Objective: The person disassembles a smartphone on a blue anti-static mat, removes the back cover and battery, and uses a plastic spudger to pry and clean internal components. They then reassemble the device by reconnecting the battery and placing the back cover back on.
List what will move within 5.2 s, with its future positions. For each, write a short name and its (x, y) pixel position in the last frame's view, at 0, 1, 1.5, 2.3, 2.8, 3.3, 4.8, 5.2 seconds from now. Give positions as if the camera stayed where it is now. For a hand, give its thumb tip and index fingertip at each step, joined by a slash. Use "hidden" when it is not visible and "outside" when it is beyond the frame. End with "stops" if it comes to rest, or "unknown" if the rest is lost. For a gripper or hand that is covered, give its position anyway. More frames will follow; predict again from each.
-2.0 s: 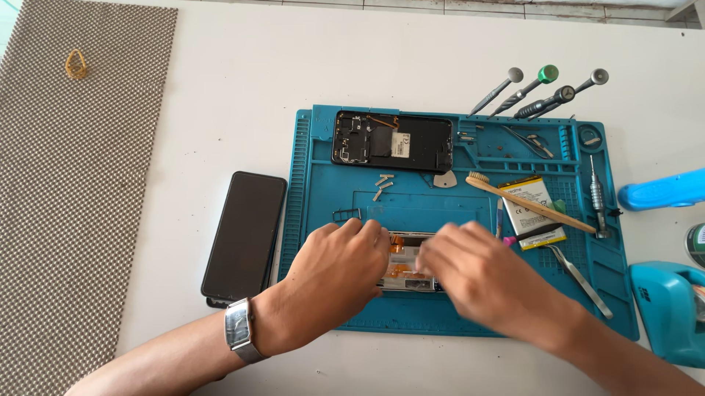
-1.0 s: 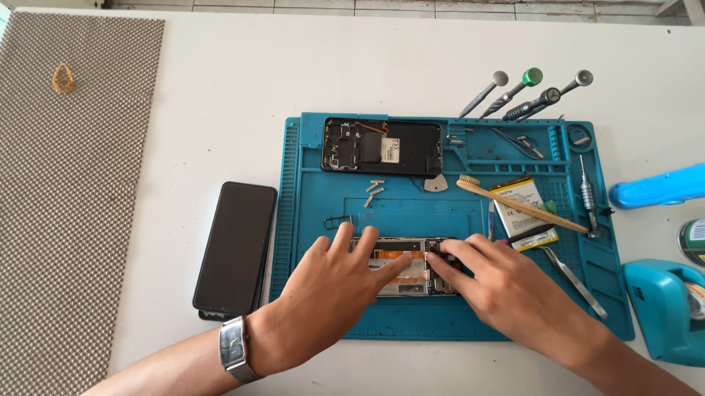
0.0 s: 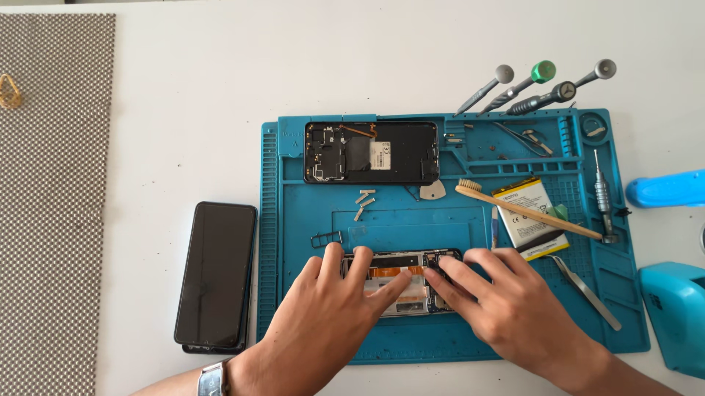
opened smartphone with orange flex cables: (397, 283) (394, 285) (405, 286) (397, 280) (398, 284) (395, 282) (409, 292) (441, 270)
left hand: (365, 307)/(408, 269) (362, 306)/(405, 274) (353, 317)/(358, 293) (351, 316)/(350, 316) (360, 325)/(358, 315) (369, 336)/(367, 311) (333, 282)/(347, 262) (380, 281)/(390, 254)
right hand: (457, 301)/(430, 268) (453, 298)/(435, 275) (417, 333)/(410, 296) (420, 321)/(408, 303) (422, 329)/(408, 312) (421, 324)/(415, 312) (434, 313)/(431, 261) (475, 277)/(478, 255)

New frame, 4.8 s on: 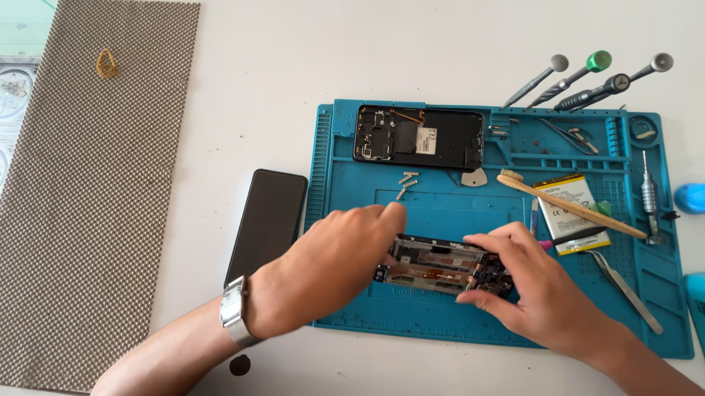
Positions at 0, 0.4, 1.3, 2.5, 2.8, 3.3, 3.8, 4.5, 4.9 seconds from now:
opened smartphone with orange flex cables: (443, 267) (479, 244) (524, 272) (488, 274) (483, 270) (483, 272) (464, 231) (466, 218) (458, 237)
left hand: (371, 249)/(386, 232) (420, 242)/(432, 216) (463, 358)/(455, 214) (467, 296)/(485, 277) (460, 284)/(454, 298) (461, 269)/(460, 247) (427, 211)/(421, 208) (422, 213)/(414, 199) (423, 278)/(421, 201)
right hand: (466, 293)/(466, 243) (511, 260)/(516, 238) (543, 302)/(566, 296) (531, 267)/(516, 250) (508, 280)/(514, 291) (513, 281)/(522, 294) (503, 272)/(493, 258) (507, 266)/(516, 246) (532, 274)/(512, 268)

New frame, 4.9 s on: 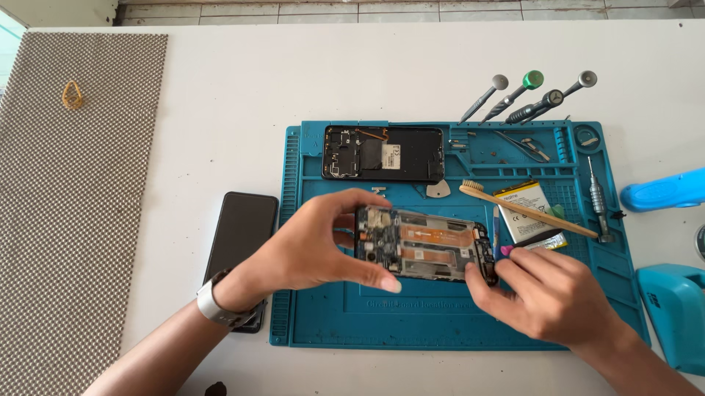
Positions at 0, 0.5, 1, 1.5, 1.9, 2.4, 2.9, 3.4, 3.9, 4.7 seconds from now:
opened smartphone with orange flex cables: (424, 245) (423, 260) (424, 268) (422, 266) (419, 271) stops
white phone battery with yellow edges: (529, 216) (529, 216) (529, 216) (529, 216) (524, 213) (554, 223) (497, 244) (428, 277) (454, 249) (436, 276)
left hand: (390, 286)/(387, 213) (388, 301)/(379, 236) (385, 315)/(381, 232) (401, 304)/(409, 293) (408, 315)/(403, 309) (405, 315)/(399, 312) (400, 322)/(396, 312) (399, 334)/(386, 314) (409, 318)/(410, 309) (424, 324)/(437, 298)
right hand: (496, 276)/(478, 271) (484, 298)/(471, 274) (469, 308)/(471, 282) (449, 311)/(460, 294) (516, 247)/(568, 231) (557, 245)/(579, 225) (515, 251)/(510, 231) (438, 276)/(424, 255) (464, 246)/(463, 236) (453, 275)/(449, 267)

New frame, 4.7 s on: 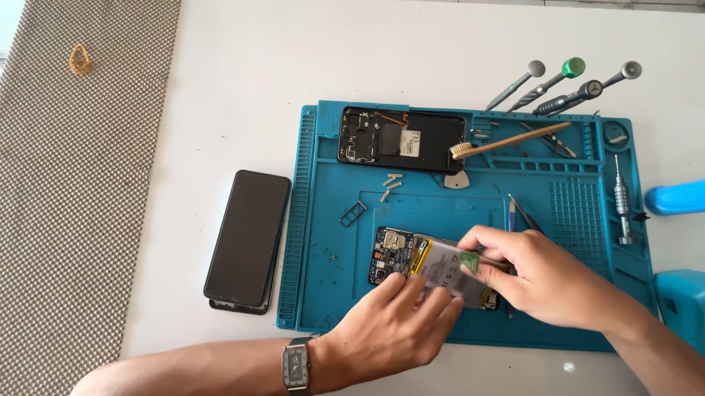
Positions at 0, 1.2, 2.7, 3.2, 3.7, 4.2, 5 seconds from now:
white phone battery with yellow edges: (452, 274) (455, 295) (454, 284) (449, 279) (449, 279) (447, 276) (444, 272)
left hand: (433, 321)/(448, 295) (427, 310)/(432, 292) (419, 301)/(450, 310) (427, 324)/(451, 311) (424, 314)/(446, 307) (428, 324)/(443, 309) (419, 322)/(444, 300)
right hand: (466, 272)/(460, 263) (472, 259)/(431, 244) (468, 247)/(461, 236) (465, 268)/(458, 249) (465, 263)/(472, 257) (468, 258)/(474, 253) (454, 263)/(470, 242)

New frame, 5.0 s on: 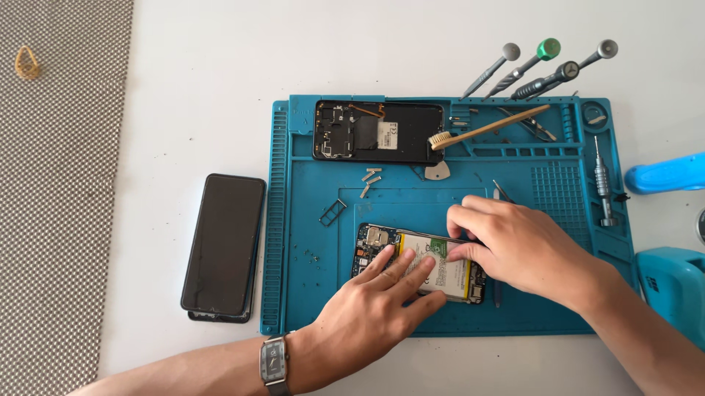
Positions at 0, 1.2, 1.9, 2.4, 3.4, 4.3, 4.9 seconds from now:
white phone battery with yellow edges: (434, 265) (436, 273) (445, 312) stops
left hand: (411, 315)/(435, 293) (426, 323)/(430, 300) (424, 317)/(421, 302) stops
right hand: (444, 255)/(459, 233) (461, 299)/(464, 276) (423, 245)/(424, 231) (418, 247)/(431, 238) (422, 244)/(423, 230) (425, 246)/(424, 232) (426, 253)/(420, 237)

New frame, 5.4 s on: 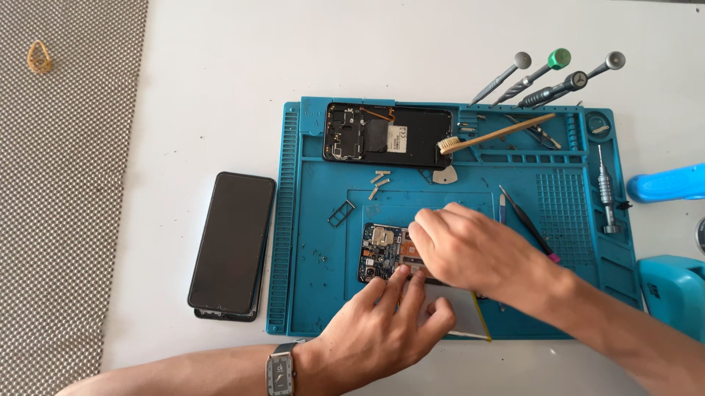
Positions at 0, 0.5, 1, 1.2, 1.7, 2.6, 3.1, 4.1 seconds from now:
curved metal tweezers: (588, 289) (588, 289) (588, 289) (588, 289) (579, 265) (464, 243) stops
left hand: (431, 314)/(426, 303) (426, 324)/(427, 306) (416, 320)/(419, 306) (411, 316)/(415, 304) (414, 310)/(421, 301) (428, 318)/(422, 304) stops
right hand: (429, 242)/(433, 237) (525, 233)/(540, 226) (639, 204)/(641, 200) (662, 190)/(661, 185) (585, 287)/(596, 272) (465, 260)/(457, 234) (458, 254)/(448, 220) (455, 253)/(448, 212)

